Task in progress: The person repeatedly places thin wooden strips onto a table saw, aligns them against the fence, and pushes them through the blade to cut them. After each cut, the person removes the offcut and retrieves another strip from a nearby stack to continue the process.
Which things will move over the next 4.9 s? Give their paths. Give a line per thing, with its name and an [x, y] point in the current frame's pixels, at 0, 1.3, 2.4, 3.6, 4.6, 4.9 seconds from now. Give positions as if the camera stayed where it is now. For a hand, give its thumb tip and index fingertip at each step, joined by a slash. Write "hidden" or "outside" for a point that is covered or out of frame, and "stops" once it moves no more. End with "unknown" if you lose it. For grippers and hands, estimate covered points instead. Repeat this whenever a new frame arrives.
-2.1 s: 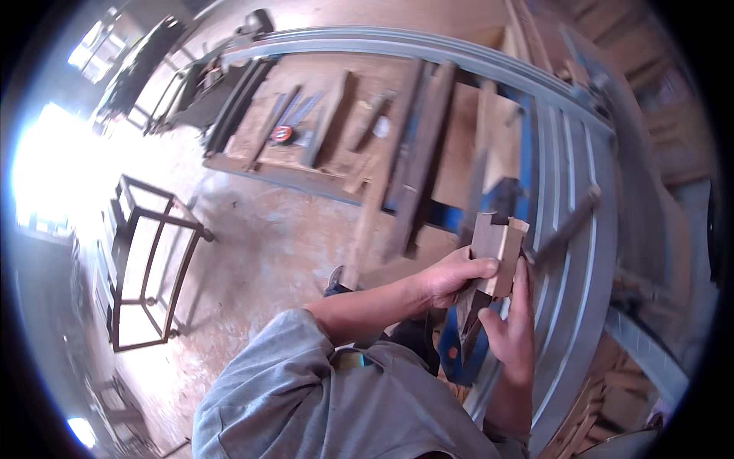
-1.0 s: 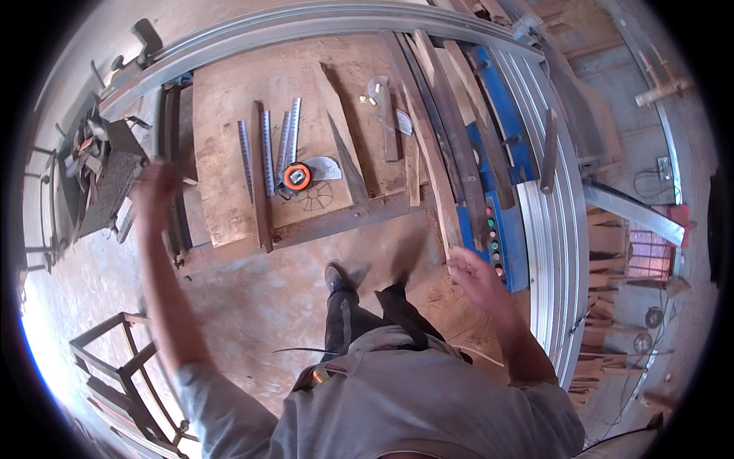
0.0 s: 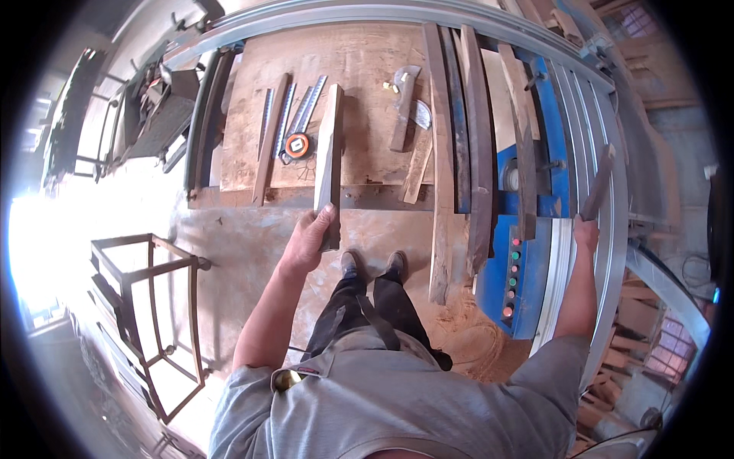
tapered pale wooden piece: [329, 163] [136, 341] [111, 367] hidden hidden hidden
short dark wooden piece: [598, 186] [141, 328] [116, 369] hidden hidden hidden
long light-brown wooden strip: [443, 161] [443, 161] [443, 161] [443, 161] [446, 155] [465, 189]
left hand: [327, 207]/[337, 221] [172, 347]/[170, 337] [129, 368]/[132, 374] [185, 279]/[184, 265] [425, 210]/[420, 201] [435, 125]/[445, 133]
right hand: [575, 212]/[587, 217] [176, 353]/[171, 338] [148, 344]/[146, 329] [306, 328]/[323, 315] [428, 276]/[434, 277] [478, 337]/[483, 326]

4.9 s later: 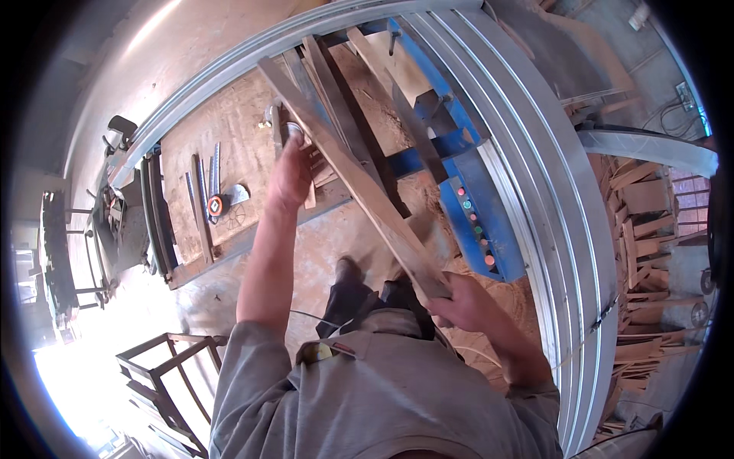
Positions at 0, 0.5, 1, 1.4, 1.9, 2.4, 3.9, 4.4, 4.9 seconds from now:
long light-brown wooden strip: [350, 172] [468, 122] [526, 110] [526, 99] [503, 80] [503, 75] [489, 53] [472, 37] [473, 29]
saw's sliding metal table with crosscut fence: [553, 195] [553, 195] [553, 195] [553, 195] [553, 195] [553, 195] [520, 159] [507, 147] [504, 139]
left hand: [297, 136]/[316, 136] [370, 103]/[379, 103] [483, 124]/[489, 132] [434, 132]/[416, 80] [427, 96]/[414, 98] [411, 98]/[420, 109] [409, 63]/[406, 48] [397, 38]/[393, 27] [447, 38]/[442, 28]
right hand: [425, 300]/[432, 287] [565, 190]/[583, 174] [522, 110]/[505, 106] [548, 93]/[528, 99] [532, 77]/[520, 87] [513, 67]/[506, 75] [439, 159]/[441, 157] [435, 167]/[439, 159] [443, 177]/[441, 162]

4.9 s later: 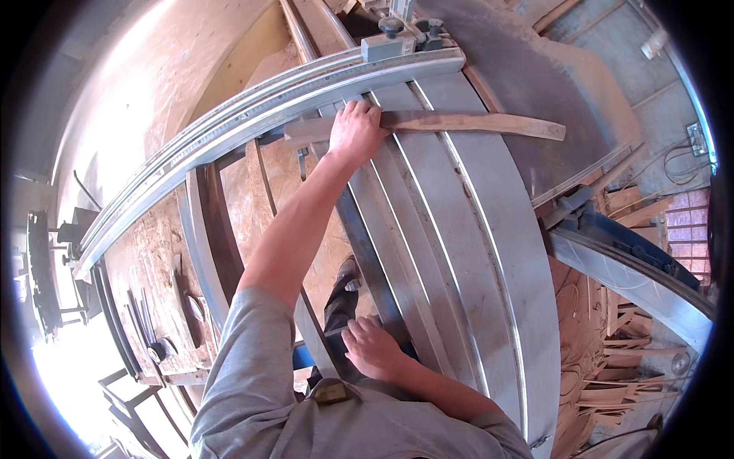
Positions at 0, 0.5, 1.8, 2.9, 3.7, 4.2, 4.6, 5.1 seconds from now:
long light-brown wooden strip: [424, 120] [427, 95] [442, 88] [440, 87] [452, 84] [454, 87] [450, 88] [446, 88]
saw's sliding metal table with crosscut fence: [459, 252] [455, 244] [451, 239] [450, 238] [425, 242] [423, 243] [427, 240] [430, 231]
left hand: [383, 133]/[378, 113] [398, 108]/[390, 94] [420, 100]/[411, 87] [417, 97]/[409, 86] [407, 95]/[400, 76] [406, 99]/[404, 80] stops
right hand: [348, 354]/[348, 334] [344, 364]/[342, 341] [468, 298]/[478, 282] [468, 298]/[478, 282] [459, 296]/[473, 280] stops

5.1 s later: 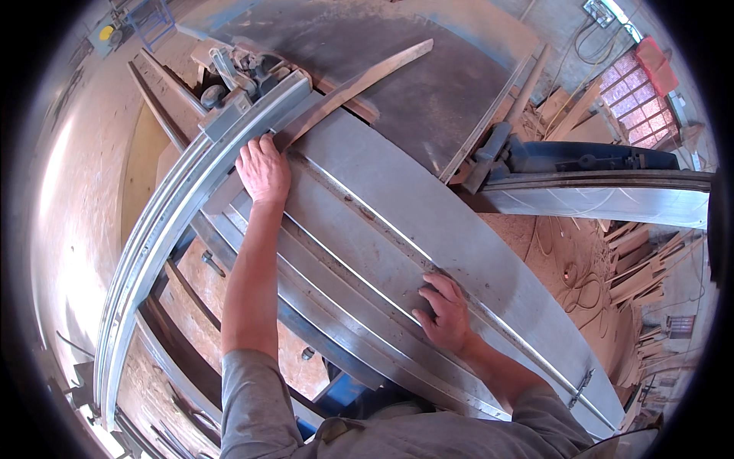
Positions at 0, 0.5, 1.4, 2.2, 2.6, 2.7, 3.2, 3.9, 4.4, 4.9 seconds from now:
long light-brown wooden strip: [307, 119] [303, 116] [292, 121] [290, 116] stops
saw's sliding metal table with crosscut fence: [378, 247] [377, 247] [378, 253] [383, 244] [377, 253] [377, 253] [379, 244] [366, 253] [354, 250] [353, 248]
left hand: [279, 153]/[268, 136] [278, 147]/[263, 137] [274, 149]/[260, 138] [257, 146]/[251, 142] [260, 144]/[253, 140] [259, 145]/[252, 142] [256, 153]/[221, 132] [245, 161]/[213, 140] [236, 158]/[217, 140] [235, 156]/[217, 141]
right hand: [417, 313]/[423, 294] [419, 311]/[425, 292] [428, 307]/[429, 290] [419, 311]/[425, 291] [427, 308]/[428, 292] [427, 308]/[428, 291] [419, 311]/[425, 292] [373, 286]/[377, 258] [239, 158]/[261, 141] [240, 156]/[244, 150]

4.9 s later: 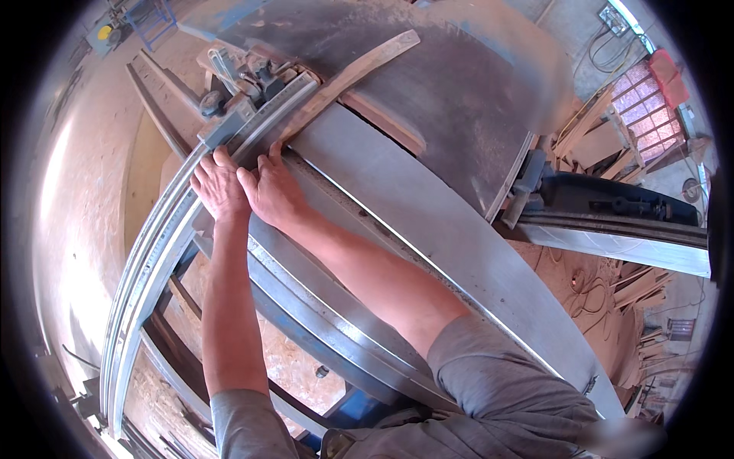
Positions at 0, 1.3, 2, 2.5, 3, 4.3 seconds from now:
long light-brown wooden strip: [296, 123] [269, 149] [275, 145] [263, 139] [257, 150] [260, 166]
short light-brown wooden offcut: hidden [394, 78] [433, 110] [471, 230] [489, 269] [496, 267]
saw's sliding metal table with crosscut fence: [367, 266] [369, 255] [376, 258] [401, 293] [408, 283] [412, 285]
left hand: [238, 167]/[218, 151] [246, 182]/[221, 154] [234, 201]/[222, 188] [234, 204]/[211, 189] [227, 210]/[207, 198] [241, 225]/[222, 220]
right hand: [245, 170]/[249, 162] [431, 90]/[421, 84] [443, 132]/[426, 120] [479, 297]/[488, 269] [494, 318]/[502, 291] [506, 317]/[509, 295]

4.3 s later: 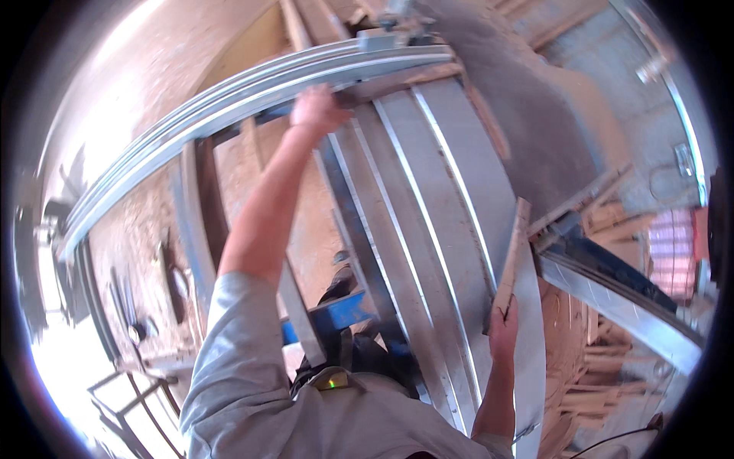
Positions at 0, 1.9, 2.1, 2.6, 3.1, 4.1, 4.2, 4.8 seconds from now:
long light-brown wooden strip: [384, 86] [154, 292] stops
short light-brown wooden offcut: [512, 262] [514, 280] stops
long dark wooden strip with a rough end: [213, 229] [225, 287] [221, 295] [255, 290] [383, 267] [367, 262] [365, 261] [379, 266]
saw's sliding metal table with crosscut fence: [442, 241] [442, 325] [486, 346] stops
left hand: [345, 114]/[329, 104] [244, 354]/[243, 343] [226, 355]/[241, 347] [236, 363]/[279, 344] [335, 371]/[362, 354] [342, 327]/[354, 320] [335, 316]/[350, 318] [379, 349]/[365, 310]
right hand: [499, 310]/[508, 295] [485, 326]/[493, 310] [470, 328]/[476, 311] [436, 336]/[440, 315] [409, 291]/[388, 294] [409, 289]/[410, 281] [384, 311]/[386, 301] [399, 264]/[385, 267]

